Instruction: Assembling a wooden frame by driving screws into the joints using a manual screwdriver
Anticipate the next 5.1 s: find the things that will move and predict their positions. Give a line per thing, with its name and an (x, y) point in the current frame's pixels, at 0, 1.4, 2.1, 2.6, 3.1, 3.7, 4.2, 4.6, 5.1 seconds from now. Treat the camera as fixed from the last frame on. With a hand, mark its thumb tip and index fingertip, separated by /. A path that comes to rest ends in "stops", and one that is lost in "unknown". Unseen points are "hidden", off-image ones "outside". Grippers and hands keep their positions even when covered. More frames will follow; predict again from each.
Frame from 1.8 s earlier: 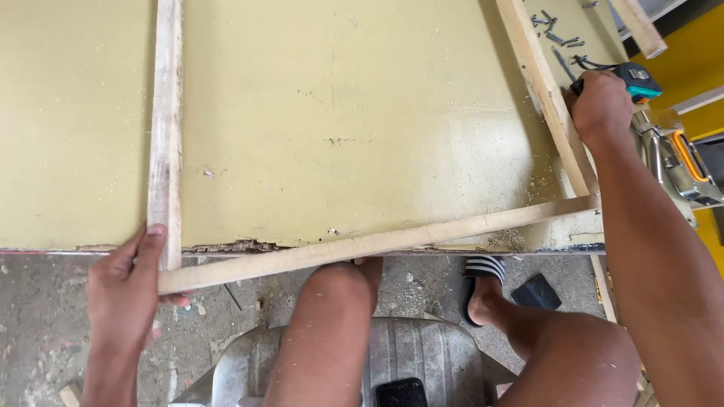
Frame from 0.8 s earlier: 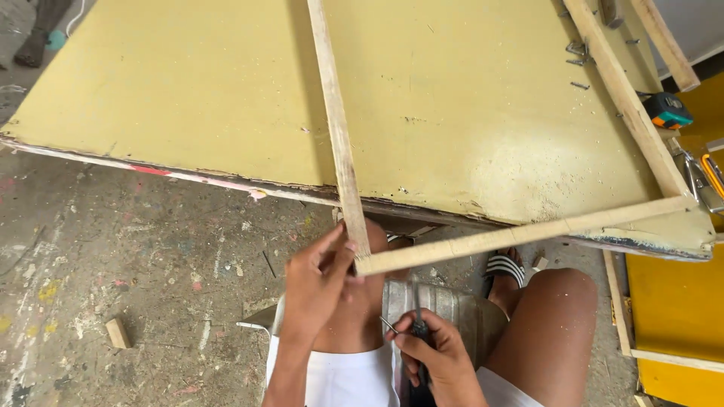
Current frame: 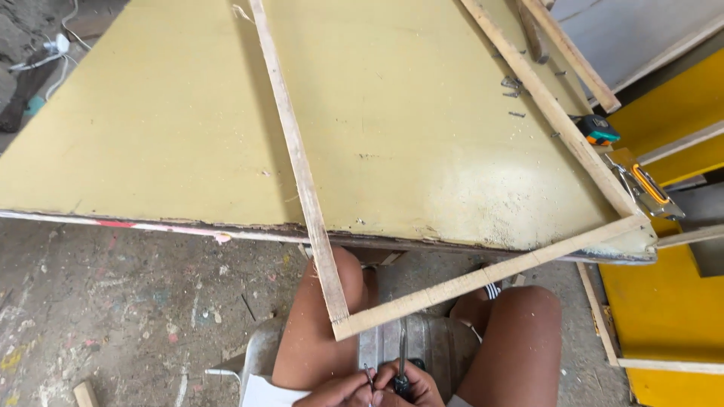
wooden frame: (492, 274) (505, 267) (506, 267) (505, 267) (507, 267) (512, 263) (506, 258) (512, 258) (512, 257)
black-handled screwdriver: (402, 379) (378, 391) (379, 392) (382, 394) (386, 395) (386, 398) (388, 387) (386, 389) (392, 388)
metal screw: (369, 379) (386, 237) stops
left hand: (366, 394)/(376, 370) (379, 245)/(380, 242) (377, 244)/(377, 243) (377, 244)/(376, 242) (381, 243)/(382, 249) (381, 249)/(378, 255) stops
right hand: (374, 390)/(380, 386) (371, 399)/(374, 372) (377, 398)/(377, 370) unknown

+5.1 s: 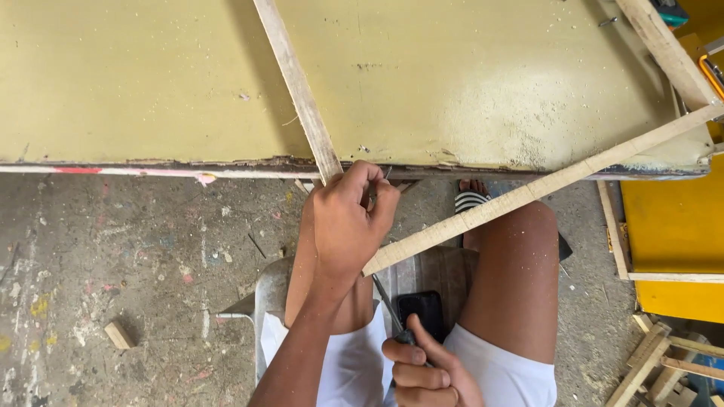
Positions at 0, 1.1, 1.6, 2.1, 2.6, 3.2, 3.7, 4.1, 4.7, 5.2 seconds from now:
wooden frame: (543, 187) (527, 196) stops
black-handled screwdriver: (404, 336) (409, 388) (411, 377) (407, 364) (404, 359) (400, 361) (404, 367) (403, 367) (396, 369) (392, 369)
metal screw: (387, 173) (367, 317) (370, 308) (363, 290) (361, 286) stops
left hand: (378, 187)/(379, 196) (367, 330)/(375, 331) (374, 320)/(377, 320) (368, 303)/(371, 306) (366, 297)/(369, 300) (362, 296)/(365, 302) (358, 296)/(364, 303) (360, 296)/(364, 304) (361, 297)/(364, 304) (362, 292)/(364, 305)
right hand: (407, 323)/(413, 362) outside/(393, 387) (410, 391)/(406, 358) (402, 377)/(393, 351) (396, 376)/(393, 346) (408, 396)/(413, 377) (412, 402)/(418, 383) (406, 392)/(414, 381) (406, 383)/(403, 376) unknown

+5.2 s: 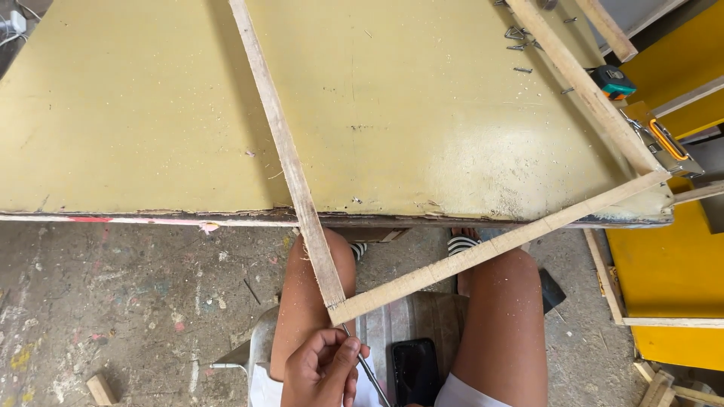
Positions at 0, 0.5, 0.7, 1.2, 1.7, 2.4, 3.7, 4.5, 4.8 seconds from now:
left hand: (353, 339)/(354, 353) (350, 348)/(359, 344) (347, 350)/(364, 349) (351, 344)/(357, 361) (349, 343)/(358, 358) (363, 342)/(363, 360) (353, 334)/(372, 348) stops

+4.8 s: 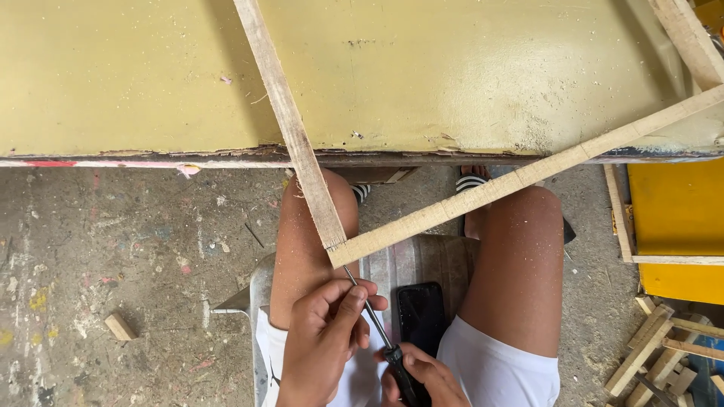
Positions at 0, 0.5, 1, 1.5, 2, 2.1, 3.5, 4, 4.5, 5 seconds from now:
left hand: (362, 290)/(378, 295) (355, 285)/(368, 301) (343, 288)/(357, 298) (341, 287)/(353, 303) (350, 286)/(363, 295) (353, 286)/(366, 295) (362, 282)/(377, 298) (354, 286)/(371, 289) stops
right hand: (403, 358)/(382, 363) (431, 347)/(395, 324) (545, 306)/(447, 270) (559, 326)/(456, 276) (414, 406)/(421, 383) (418, 406)/(418, 387) unknown

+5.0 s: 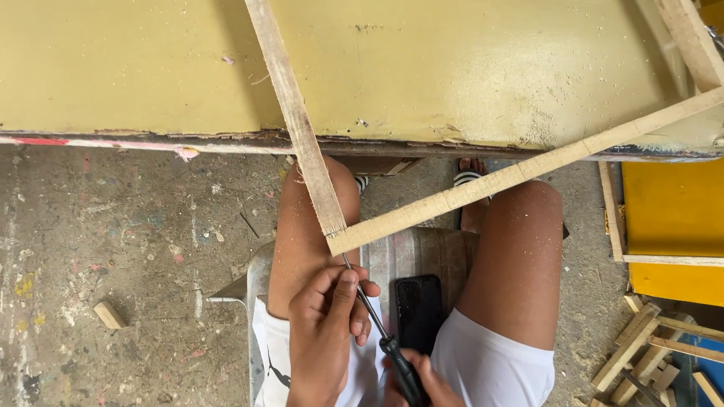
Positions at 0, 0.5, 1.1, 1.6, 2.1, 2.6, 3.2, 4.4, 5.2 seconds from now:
black-handled screwdriver: (388, 345) (388, 353) (392, 351) (397, 350) (399, 350) (393, 353) (402, 342) (413, 340) (404, 344)
metal screw: (347, 261) (351, 262) (359, 260) (360, 260) (356, 258) (354, 259) (363, 259) (372, 254) (380, 272)
left hand: (351, 274)/(367, 279) (355, 271)/(369, 280) (360, 269)/(374, 277) (362, 268)/(378, 269) (368, 267)/(377, 282) (360, 265)/(381, 268) (374, 259)/(388, 267) (379, 267)/(395, 275) (346, 168)/(301, 134)
right hand: (416, 366)/(391, 365) (417, 349)/(381, 369) (398, 363)/(389, 366) (402, 359)/(387, 353) (408, 346)/(385, 358) (401, 337)/(371, 351) (405, 337)/(389, 329) (426, 334)/(409, 346) (415, 345)/(408, 337)

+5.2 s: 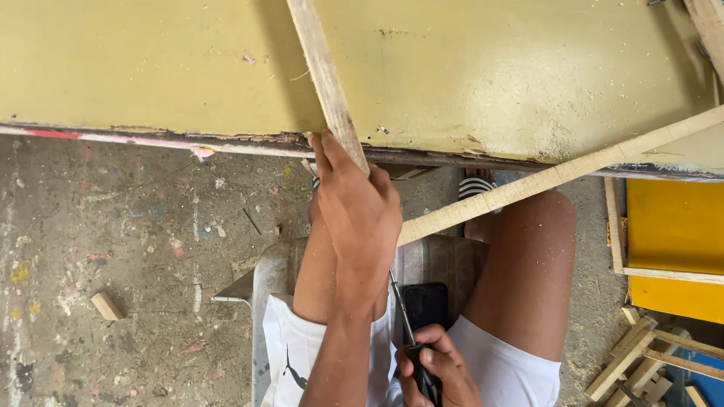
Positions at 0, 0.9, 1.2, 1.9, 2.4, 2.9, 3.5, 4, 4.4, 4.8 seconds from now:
wooden frame: (554, 176) (567, 175) (564, 177) (563, 178) (557, 182) (555, 182) (570, 179) (567, 178) stops
black-handled screwdriver: (414, 349) (410, 348) (414, 355) (409, 349) (415, 342) (425, 358) (413, 330) (413, 316) (408, 322) (412, 325)
metal screw: (391, 276) (392, 273) (392, 277) (395, 276) (392, 282) (392, 277) (389, 272) (388, 265) stops
left hand: (368, 171)/(324, 133) (372, 173)/(329, 137) (372, 175)/(330, 138) (373, 169)/(330, 139) (372, 169)/(328, 138) (370, 168)/(325, 137) (370, 179)/(323, 139) (386, 175)/(359, 156) (379, 181)/(335, 140) (359, 260)/(355, 258)
right hand: (425, 352)/(418, 343) (414, 352)/(404, 344) (417, 335)/(402, 363) (420, 336)/(393, 353) (416, 338)/(403, 356) (420, 332)/(413, 350) (414, 316)/(428, 352) (407, 318)/(400, 334) (410, 304)/(424, 343) (413, 303)/(415, 345)

